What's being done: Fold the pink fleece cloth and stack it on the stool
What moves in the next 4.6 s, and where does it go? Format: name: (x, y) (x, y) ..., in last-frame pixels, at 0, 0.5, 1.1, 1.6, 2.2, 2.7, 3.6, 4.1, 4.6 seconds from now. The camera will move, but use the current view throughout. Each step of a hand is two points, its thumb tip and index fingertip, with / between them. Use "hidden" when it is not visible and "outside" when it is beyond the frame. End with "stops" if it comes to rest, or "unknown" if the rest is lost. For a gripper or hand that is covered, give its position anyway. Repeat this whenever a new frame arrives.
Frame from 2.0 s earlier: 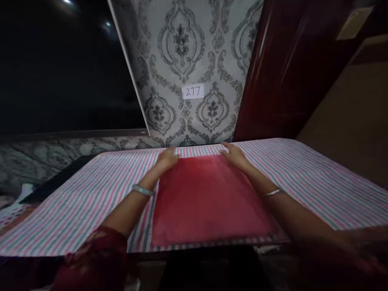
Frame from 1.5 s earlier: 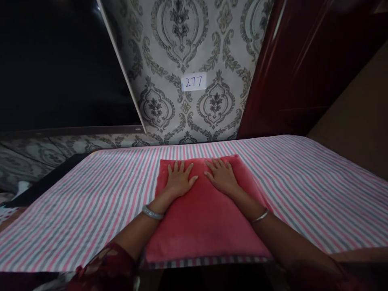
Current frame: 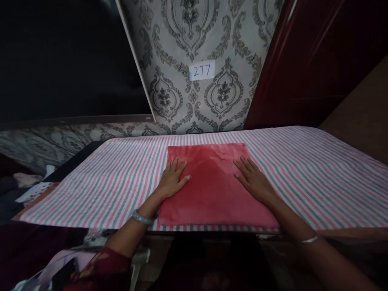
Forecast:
pink fleece cloth: (212, 184) (212, 184) (212, 184) (212, 184) (215, 184) (216, 184) (210, 185) (199, 173) (223, 121)
left hand: (189, 175)/(185, 162) (213, 204)/(208, 179) (212, 205)/(207, 183) (176, 194)/(172, 178) (170, 184)/(165, 176) (162, 197)/(163, 180) (160, 210)/(169, 185) unknown
right hand: (234, 173)/(233, 161) (216, 196)/(213, 178) (215, 197)/(212, 181) (266, 194)/(262, 180) (263, 191)/(263, 174) (272, 195)/(267, 176) (255, 173)/(250, 168) (250, 140)/(247, 131) (302, 75)/(305, 82)

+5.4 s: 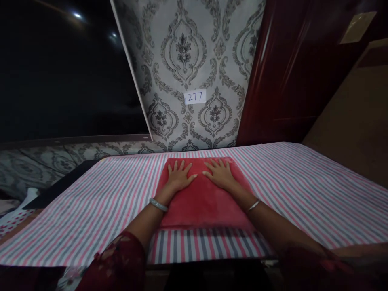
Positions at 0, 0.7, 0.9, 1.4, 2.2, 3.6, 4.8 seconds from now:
pink fleece cloth: (203, 194) (204, 192) (204, 192) (204, 192) (204, 192) (224, 206) (249, 238)
left hand: (197, 174)/(191, 163) (197, 177)/(191, 166) (195, 176)/(190, 164) (196, 202)/(193, 183) (178, 207)/(178, 190) (187, 219)/(173, 197) (167, 196)/(168, 187)
right hand: (203, 171)/(204, 161) (204, 174)/(205, 165) (203, 175)/(204, 164) (200, 199)/(199, 183) (232, 206)/(229, 191) (284, 176)/(273, 174) (291, 207)/(285, 191)

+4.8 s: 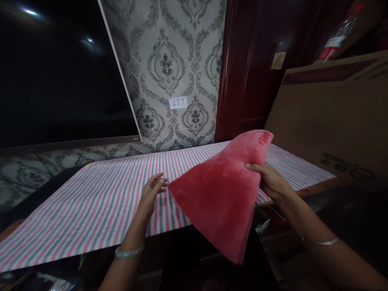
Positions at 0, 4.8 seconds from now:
left hand: (164, 178)/(162, 175) outside

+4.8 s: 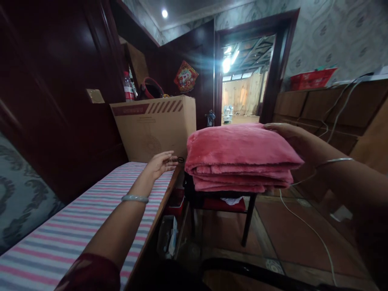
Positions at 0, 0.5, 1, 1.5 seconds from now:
left hand: (173, 156)/(173, 152) (109, 218)/(111, 213) outside unknown

